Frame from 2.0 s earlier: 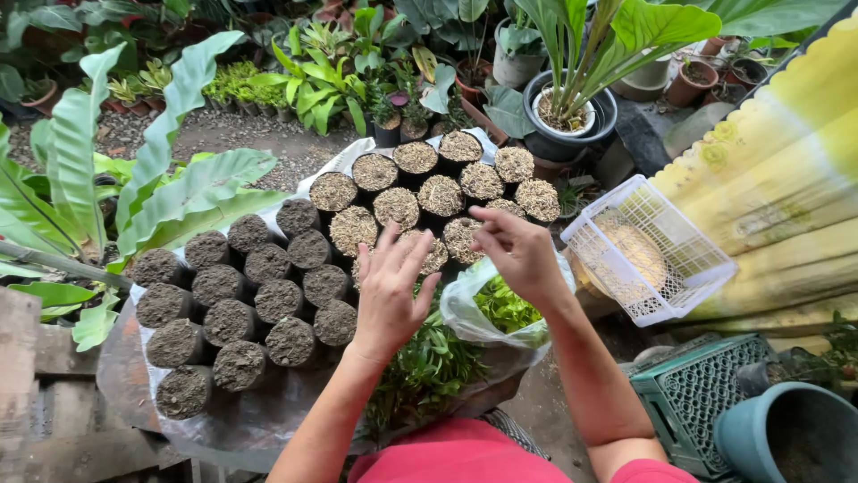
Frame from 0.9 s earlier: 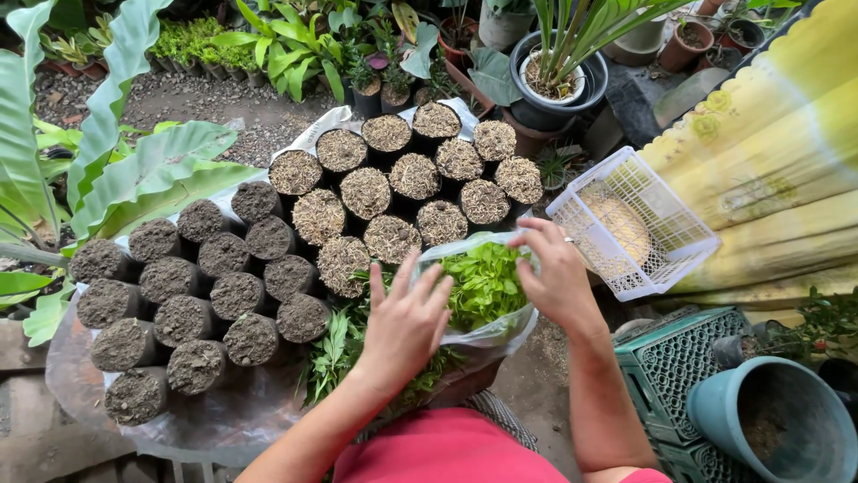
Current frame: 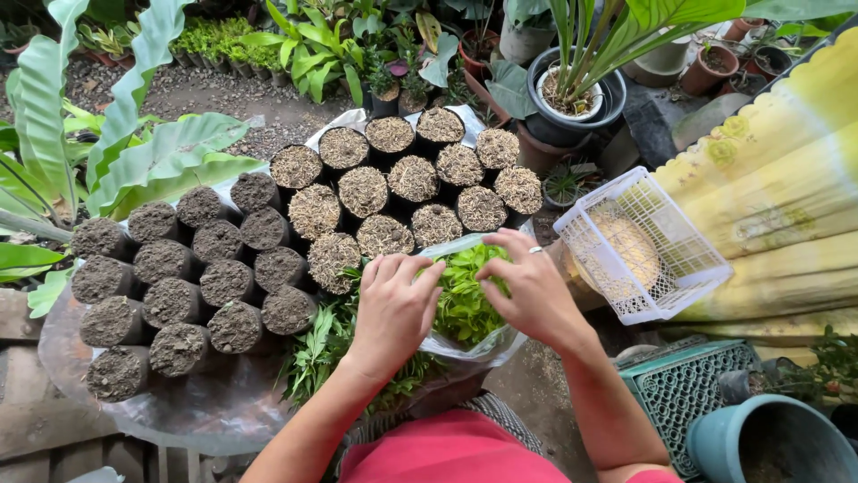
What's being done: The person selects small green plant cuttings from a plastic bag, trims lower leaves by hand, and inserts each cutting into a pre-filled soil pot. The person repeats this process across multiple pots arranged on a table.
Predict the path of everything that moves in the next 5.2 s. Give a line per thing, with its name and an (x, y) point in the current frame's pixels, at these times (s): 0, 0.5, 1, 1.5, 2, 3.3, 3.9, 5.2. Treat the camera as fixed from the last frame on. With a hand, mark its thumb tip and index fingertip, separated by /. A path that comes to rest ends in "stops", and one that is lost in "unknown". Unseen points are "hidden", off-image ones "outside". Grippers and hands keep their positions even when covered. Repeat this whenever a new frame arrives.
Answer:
bunch of light green cuttings: hidden hidden hidden hidden hidden (458, 254) (470, 236) (451, 262)
left hand: (438, 293)/(439, 262) (438, 316)/(439, 278) (452, 301)/(444, 261) (436, 282)/(436, 262) (416, 280)/(418, 262) (462, 297)/(461, 291) (403, 310)/(392, 311) (444, 294)/(442, 287)
right hand: (486, 285)/(487, 278) (478, 293)/(482, 286) (479, 282)/(482, 272) (504, 267)/(503, 258) (520, 310)/(507, 298) (463, 278)/(457, 269) (460, 265)/(462, 253) (462, 250)/(461, 241)

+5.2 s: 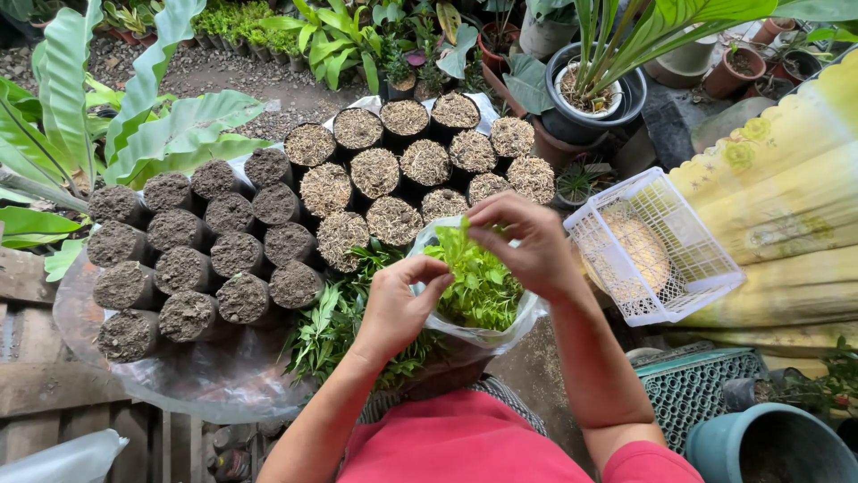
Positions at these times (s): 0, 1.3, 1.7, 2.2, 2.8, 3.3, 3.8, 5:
bunch of light green cuttings: (459, 244) (449, 246) (430, 233) (436, 231) (427, 234) (422, 231) (432, 236) (453, 193)
left hand: (449, 278)/(448, 272) (440, 269)/(438, 269) (434, 266)/(430, 265) (445, 267)/(447, 263) (439, 262)/(443, 247) (434, 265)/(440, 252) (437, 266)/(443, 254) (458, 231)/(460, 228)
right hand: (470, 233)/(470, 224) (497, 291)/(494, 278) (503, 265)/(500, 255) (500, 253)/(505, 239) (457, 262)/(453, 252) (449, 265)/(450, 257) (446, 267)/(452, 258) (469, 232)/(472, 226)

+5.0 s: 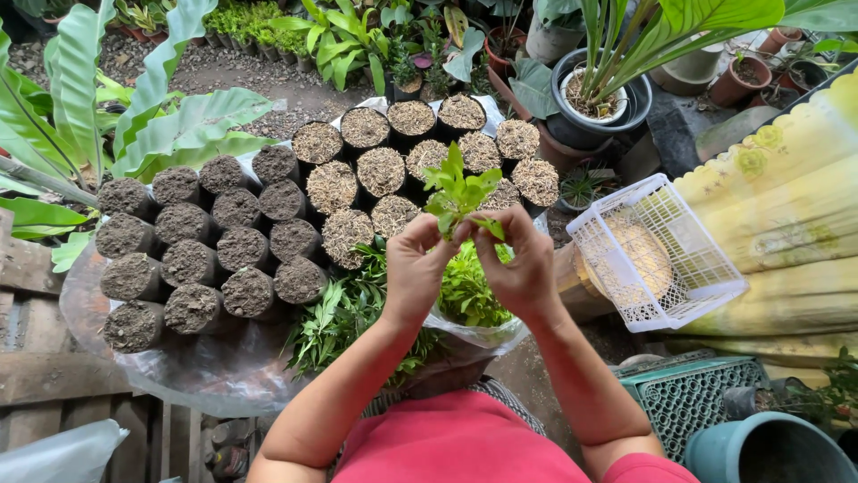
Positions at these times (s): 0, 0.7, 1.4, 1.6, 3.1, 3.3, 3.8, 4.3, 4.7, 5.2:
bunch of light green cuttings: (460, 195) (433, 189) (438, 216) (443, 219) (434, 224) (446, 227) (454, 225) (420, 213) (445, 226) (446, 233)
left hand: (464, 232)/(466, 229) (437, 230)/(444, 222) (439, 253)/(449, 246) (442, 256)/(450, 250) (437, 259)/(446, 256) (443, 260)/(450, 253) (441, 265)/(448, 253) (429, 251)/(433, 244) (448, 261)/(453, 254) (450, 267)/(455, 253)
right hand: (475, 234)/(478, 227) (496, 310)/(505, 303) (459, 300)/(462, 293) (504, 271)/(502, 265) (485, 261)/(495, 258) (475, 261)/(493, 255) (459, 256)/(476, 257) (485, 236)/(489, 223) (487, 247)/(484, 236) (529, 285)/(529, 280)

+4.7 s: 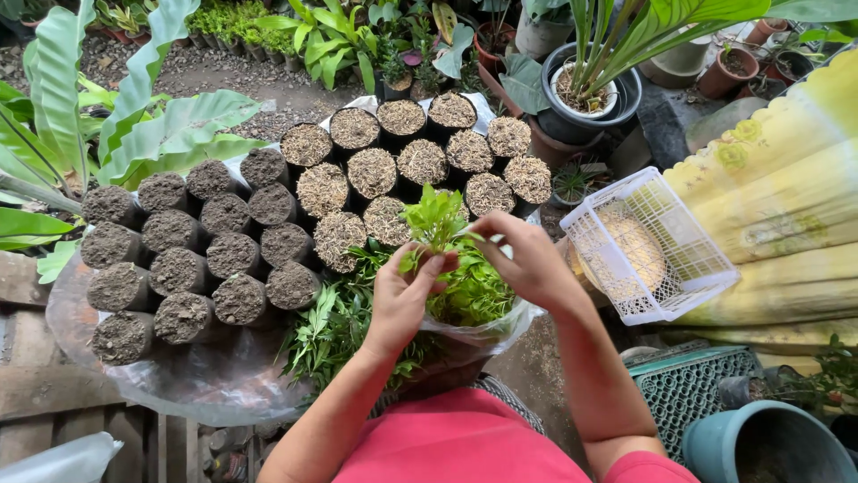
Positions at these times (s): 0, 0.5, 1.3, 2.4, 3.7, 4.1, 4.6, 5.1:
bunch of light green cuttings: (433, 224) (435, 230) (425, 229) (408, 223) (453, 263) (425, 243) (401, 224) (382, 218)
left hand: (437, 259)/(442, 251) (439, 265)/(444, 250) (431, 264)/(433, 250) (422, 256)/(425, 251) (428, 286)/(429, 269) (426, 283)/(425, 267) (411, 269)/(413, 258) (401, 264)/(400, 250)
right hand: (476, 244)/(473, 233) (519, 280)/(520, 275) (508, 293)/(508, 286) (493, 285)/(492, 269) (451, 281)/(452, 272) (446, 282)/(448, 270) (436, 273)/(437, 263) (462, 256)/(467, 250)

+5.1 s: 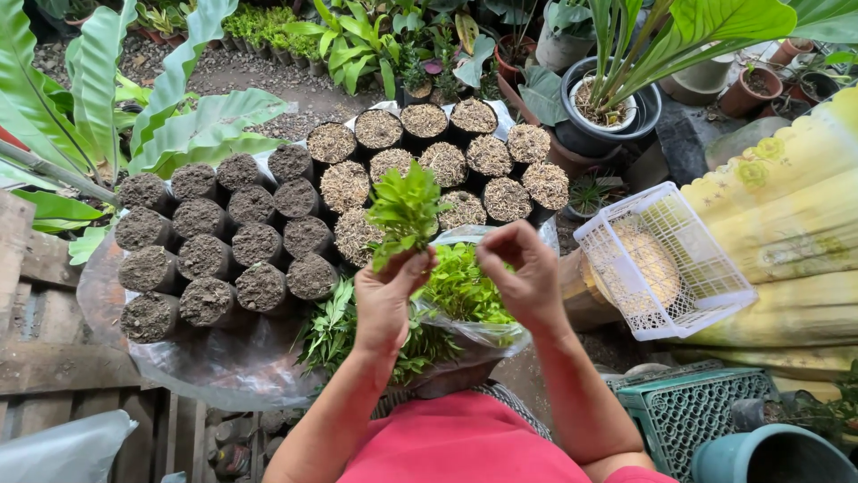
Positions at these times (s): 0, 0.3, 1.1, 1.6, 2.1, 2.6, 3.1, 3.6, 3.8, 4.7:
bunch of light green cuttings: (404, 212) (404, 200) (390, 212) (249, 227) (285, 222) (258, 223) (240, 224) (255, 230) (257, 234) (232, 247)
left hand: (419, 258)/(419, 244) (414, 252)/(417, 240) (397, 259)/(399, 245) (280, 273)/(279, 260) (290, 274)/(292, 261) (275, 269)/(281, 256) (270, 268)/(266, 251) (272, 280)/(276, 262) (272, 283)/(273, 263) (264, 291)/(260, 275)
right hand: (480, 254)/(485, 248) (502, 242)/(507, 237) (536, 202)/(542, 193) (328, 317)/(321, 308) (305, 322)/(302, 309) (272, 273)/(279, 259) (263, 266)/(270, 257) (280, 266)/(285, 263) (291, 267)/(298, 262) (270, 299)/(266, 288)

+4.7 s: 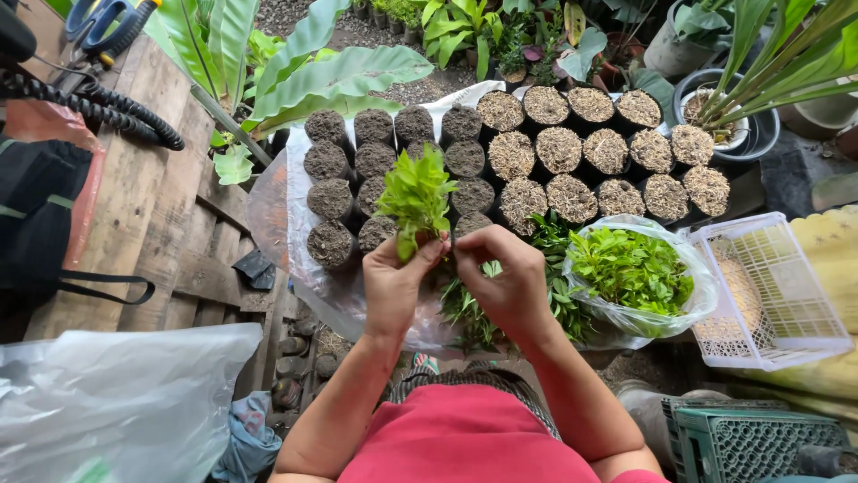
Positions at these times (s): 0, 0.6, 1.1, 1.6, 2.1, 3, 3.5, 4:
bunch of light green cuttings: (417, 196) (441, 204) (474, 229) (476, 235) (465, 288) (503, 262) (554, 162) (596, 75)
left hand: (437, 245)/(435, 229) (447, 253)/(447, 236) (454, 255)/(459, 242) (453, 256)/(461, 245) (452, 282)/(457, 276) (452, 289)/(456, 278) (419, 290)/(414, 284) (471, 140)/(461, 140)
right hand: (463, 253)/(464, 241) (466, 251)/(470, 235) (459, 256)/(467, 234) (470, 251)/(471, 240) (471, 297)/(477, 277) (477, 281)/(477, 262) (527, 181)/(523, 170) (569, 97)/(564, 90)

